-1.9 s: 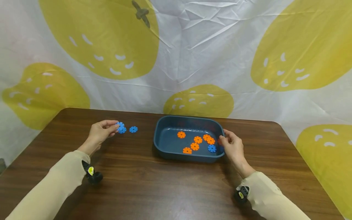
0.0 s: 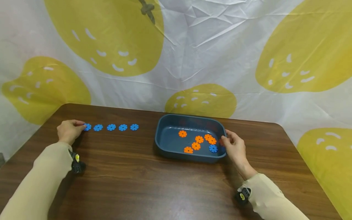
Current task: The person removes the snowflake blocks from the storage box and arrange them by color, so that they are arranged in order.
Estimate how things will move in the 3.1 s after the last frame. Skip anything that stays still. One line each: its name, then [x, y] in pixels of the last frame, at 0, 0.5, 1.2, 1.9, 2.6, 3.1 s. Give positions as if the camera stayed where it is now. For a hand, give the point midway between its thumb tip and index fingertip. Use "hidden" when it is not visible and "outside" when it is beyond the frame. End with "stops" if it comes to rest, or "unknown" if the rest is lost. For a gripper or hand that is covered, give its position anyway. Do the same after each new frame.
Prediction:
left hand: [92, 124] [92, 124] [92, 124] [124, 114] [172, 119] [196, 129]

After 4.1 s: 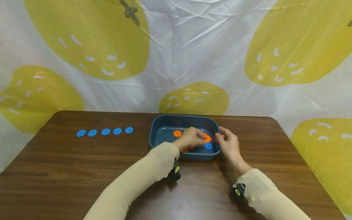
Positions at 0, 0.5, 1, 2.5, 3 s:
blue snowflake block: [208, 146] [208, 146] [208, 146] [209, 143] [205, 135]
left hand: [206, 140] [208, 143] [208, 144] [209, 140] [205, 132]

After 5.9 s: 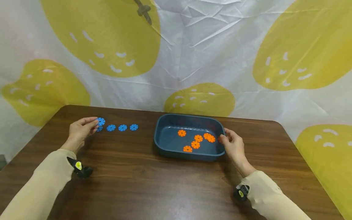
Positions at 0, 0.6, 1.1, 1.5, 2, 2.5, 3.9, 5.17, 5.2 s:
blue snowflake block: [101, 122] [80, 125] [74, 127] stops
left hand: [105, 119] [86, 123] [81, 125] [79, 127] [79, 127] [78, 128] [160, 122] [190, 144] [190, 144]

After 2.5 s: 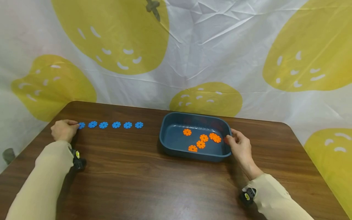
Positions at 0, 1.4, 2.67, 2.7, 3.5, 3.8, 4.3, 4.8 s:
orange snowflake block: [193, 149] [193, 149] [193, 149] [193, 149] [193, 149] [194, 148] [194, 148] [194, 135]
left hand: [84, 124] [166, 121] [195, 144] [195, 144] [194, 147] [194, 146] [195, 146] [194, 133]

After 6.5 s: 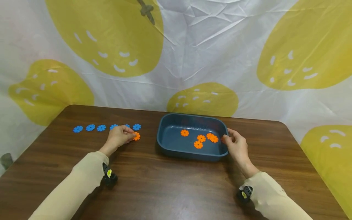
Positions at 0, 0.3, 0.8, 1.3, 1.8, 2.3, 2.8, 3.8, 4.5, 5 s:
left hand: [139, 133] [138, 133] [139, 134] [151, 125] [180, 123] [187, 127] [187, 129] stops

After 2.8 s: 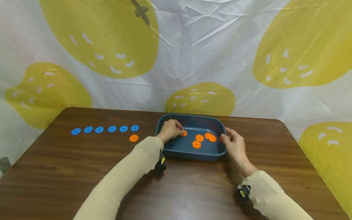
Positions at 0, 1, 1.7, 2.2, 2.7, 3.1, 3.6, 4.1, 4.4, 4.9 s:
orange snowflake block: [183, 133] [183, 133] [184, 133] [184, 133] [185, 129] [182, 127] [166, 124] [138, 131] [125, 135] [122, 138]
left hand: [185, 129] [185, 131] [185, 131] [186, 131] [186, 127] [183, 125] [167, 122] [141, 127] [129, 131] [125, 134]

